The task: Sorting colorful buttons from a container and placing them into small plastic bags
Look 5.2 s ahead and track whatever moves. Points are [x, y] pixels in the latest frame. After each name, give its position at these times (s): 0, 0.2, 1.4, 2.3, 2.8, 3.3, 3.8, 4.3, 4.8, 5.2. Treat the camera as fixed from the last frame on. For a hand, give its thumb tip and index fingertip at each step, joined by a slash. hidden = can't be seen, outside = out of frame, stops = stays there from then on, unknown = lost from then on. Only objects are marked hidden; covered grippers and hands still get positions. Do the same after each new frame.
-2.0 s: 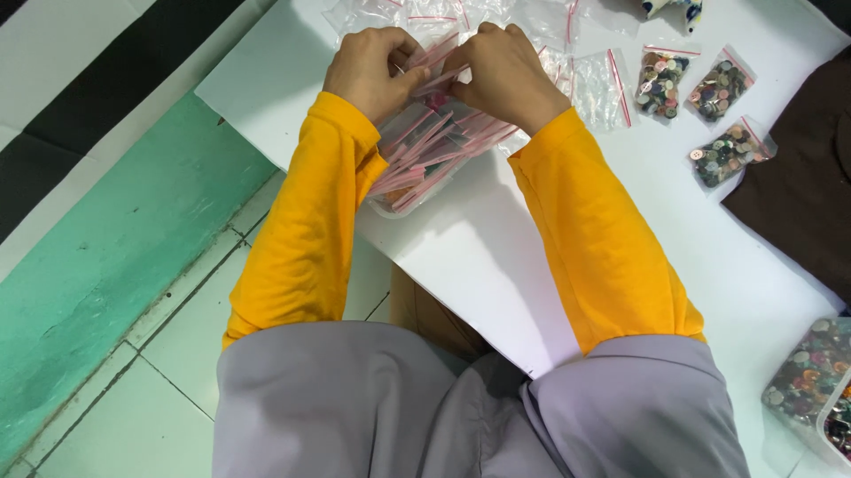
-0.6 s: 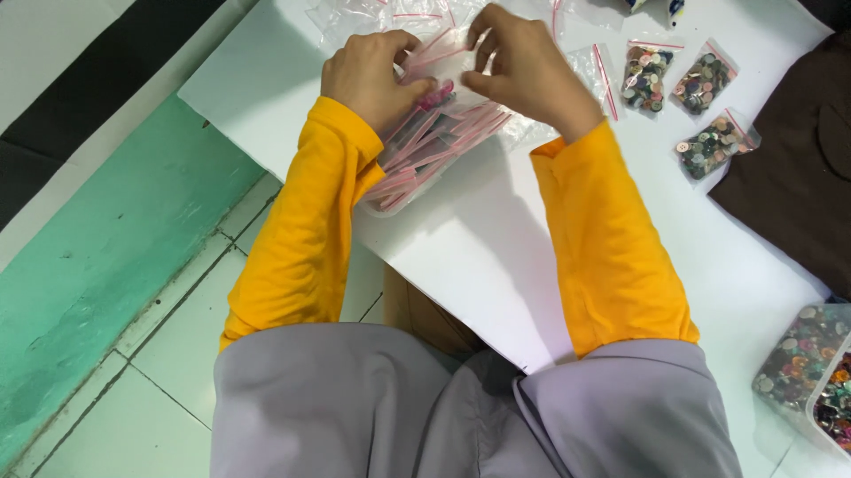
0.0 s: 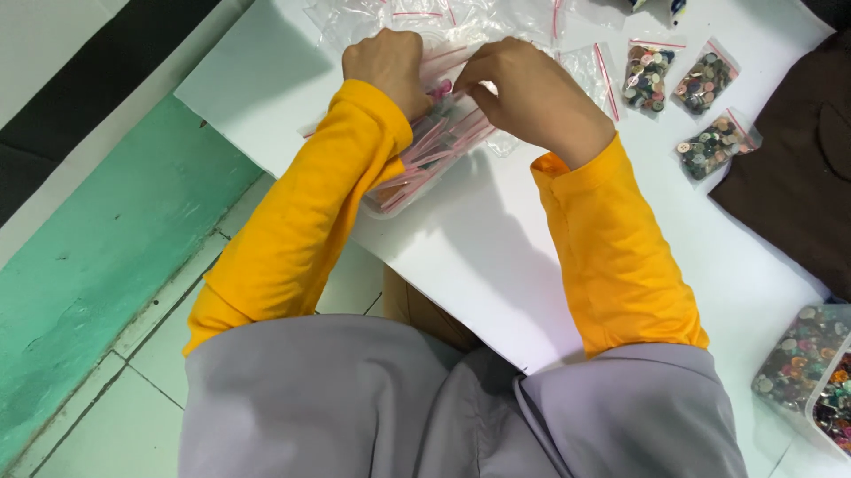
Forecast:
bunch of clear zip bags with red strips: [439, 64] [441, 63] [394, 96] [394, 96] hidden hidden hidden hidden hidden hidden
left hand: [433, 99]/[410, 66] [439, 94]/[407, 66] [508, 225]/[513, 197] [658, 264]/[667, 238] outside [785, 388]/outside [809, 343]/[832, 342] outside [822, 371]/[826, 370] outside
right hand: [477, 90]/[458, 92] [490, 89]/[467, 94] [530, 146]/[527, 137] [675, 272]/[684, 252] outside [837, 442]/outside outside outside outside outside

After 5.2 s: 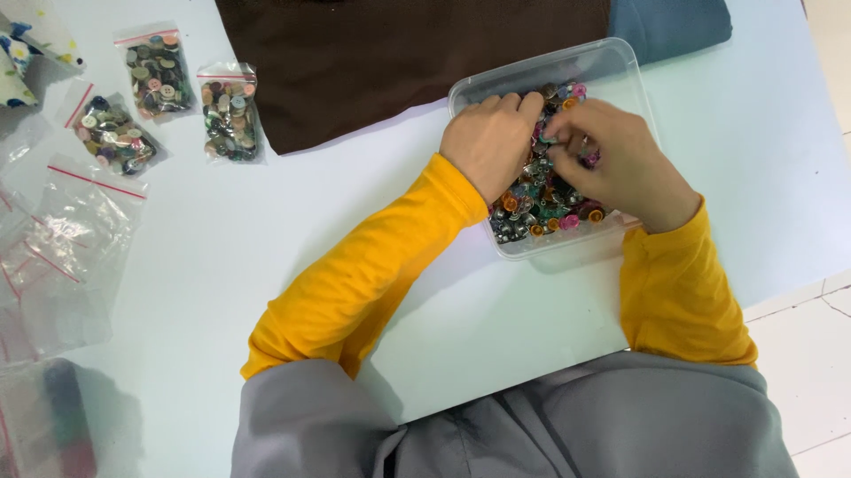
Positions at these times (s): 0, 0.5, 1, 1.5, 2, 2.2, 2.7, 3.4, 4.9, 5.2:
orange button: hidden hidden hidden hidden [554, 114] [515, 112] [397, 196] hidden hidden [309, 209]
orange button: hidden hidden hidden hidden hidden [538, 159] [530, 179] [374, 248] [361, 197] [361, 197]
left hand: [514, 131]/[524, 120] [520, 133]/[522, 125] [501, 148]/[507, 152] [516, 142]/[522, 129] [547, 123]/[547, 123] [507, 123]/[512, 112] [389, 202]/[393, 199] [334, 231]/[335, 226] [361, 249]/[358, 232] [492, 164]/[504, 150]
right hand: [557, 152]/[550, 141] [540, 176]/[534, 166] [556, 143]/[556, 136] [536, 188]/[524, 169] [541, 172]/[544, 174] [540, 168]/[538, 164] [539, 195]/[520, 177] [370, 269]/[348, 267] [409, 281]/[376, 293] [539, 159]/[518, 144]

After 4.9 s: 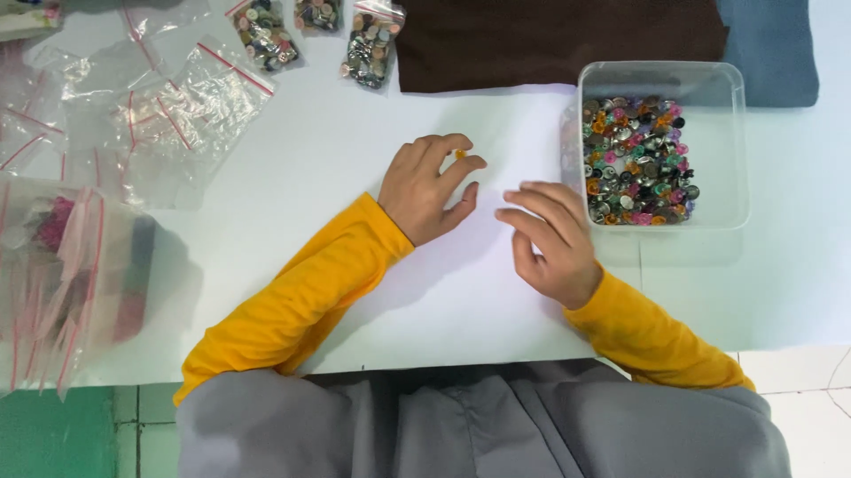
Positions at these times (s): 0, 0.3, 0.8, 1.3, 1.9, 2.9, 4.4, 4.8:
orange button: hidden [416, 149] [416, 149] [416, 149] [416, 149] [416, 149] [333, 148] [331, 151]
orange button: hidden hidden hidden hidden hidden [547, 99] [417, 143] [422, 142]
orange button: hidden hidden hidden hidden [641, 136] [644, 122] hidden [457, 147]
left hand: [472, 183]/[481, 164] [602, 145]/[621, 132] [596, 133]/[593, 140] [586, 130]/[594, 137] [595, 134]/[595, 147] [552, 106]/[560, 91] [329, 159]/[328, 141] [330, 161]/[327, 136]
right hand: [522, 213]/[494, 213] [663, 139]/[648, 122] [626, 158]/[624, 139] [640, 151]/[634, 138] [661, 152]/[643, 137] [651, 119]/[652, 115] [406, 145]/[401, 133] [448, 152]/[447, 134]

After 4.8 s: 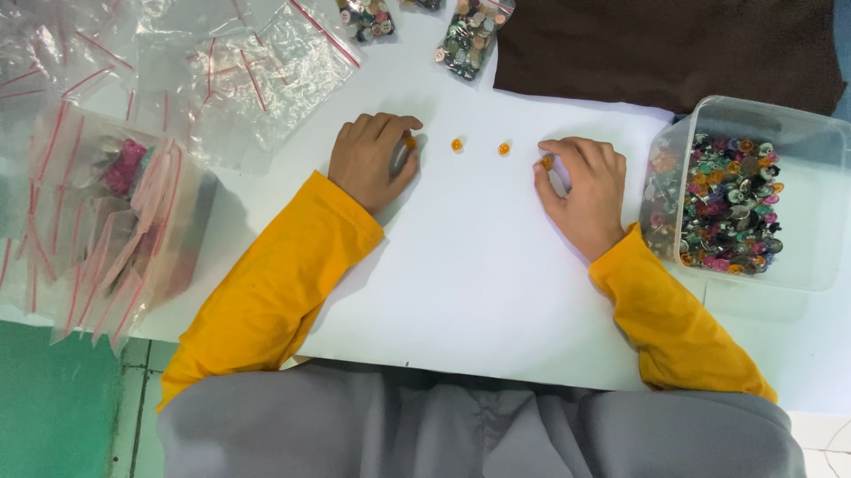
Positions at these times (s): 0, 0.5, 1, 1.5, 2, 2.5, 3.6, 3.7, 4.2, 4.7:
left hand: [413, 153]/[416, 127] [449, 155]/[442, 132] [456, 157]/[450, 134] [748, 226]/[786, 184] [687, 167]/[709, 147] [683, 167]/[680, 171] [770, 167]/[792, 152] [769, 158]/[793, 148] [753, 161]/[775, 154] [748, 160]/[773, 154]
right hand: [537, 166]/[542, 148] [506, 161]/[522, 143] [501, 161]/[518, 142] [755, 193]/[787, 134] [739, 194]/[742, 161] [746, 188]/[738, 177] [798, 171]/[801, 141] [765, 179]/[773, 153] [733, 187]/[723, 175] [733, 199]/[737, 193]

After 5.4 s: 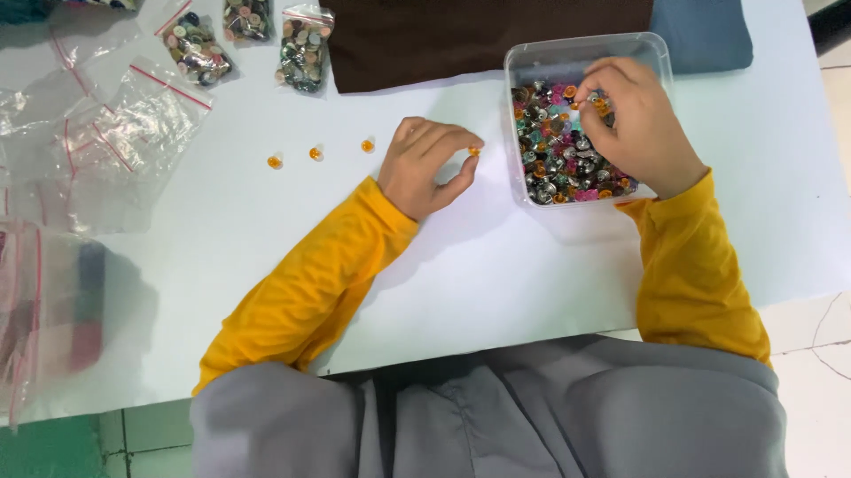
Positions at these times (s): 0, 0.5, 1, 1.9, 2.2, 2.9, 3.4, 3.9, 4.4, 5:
orange button: [475, 151] [374, 167] [375, 166] [362, 160] stops
orange button: [580, 105] [406, 187] [390, 161] [406, 152] [410, 151] [418, 148] stops
orange button: hidden hidden hidden hidden hidden hidden [587, 119] [592, 96] [591, 85] [584, 94]
left hand: [472, 153]/[477, 147] [371, 175]/[370, 161] [373, 175]/[372, 157] [364, 175]/[357, 149] [409, 178]/[408, 156] [558, 114]/[555, 125] [557, 107]/[565, 101] [549, 120]/[558, 88] [545, 105]/[565, 100] [553, 113]/[556, 130]
right hand: [587, 105]/[581, 100] [414, 193]/[409, 188] [404, 155]/[393, 143] [403, 166]/[395, 151] [444, 193]/[432, 176] [587, 123]/[589, 121] [588, 131]/[578, 120] [594, 106]/[582, 97] [584, 95]/[585, 80] [580, 109]/[578, 92]

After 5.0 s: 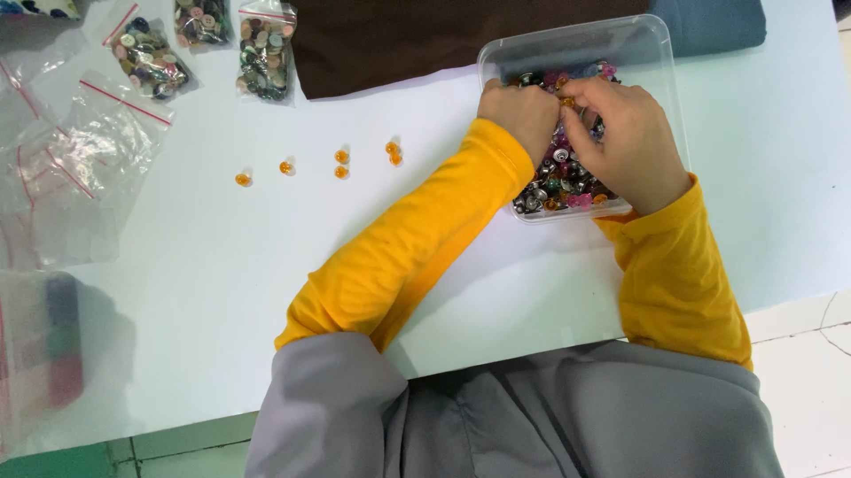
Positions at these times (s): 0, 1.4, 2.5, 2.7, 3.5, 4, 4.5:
orange button: [568, 101] [355, 218] [287, 170] [287, 171] [302, 177] stops
left hand: [540, 111]/[544, 128] [248, 199]/[251, 184] [238, 194]/[225, 172] [238, 195]/[227, 172] [219, 196]/[208, 178] [547, 176]/[553, 121] [540, 143]/[542, 124]
right hand: [566, 113]/[563, 94] [344, 225]/[330, 218] [263, 177]/[260, 169] [263, 179]/[261, 169] [341, 211]/[327, 204] [546, 176]/[549, 117] [556, 149]/[563, 125]

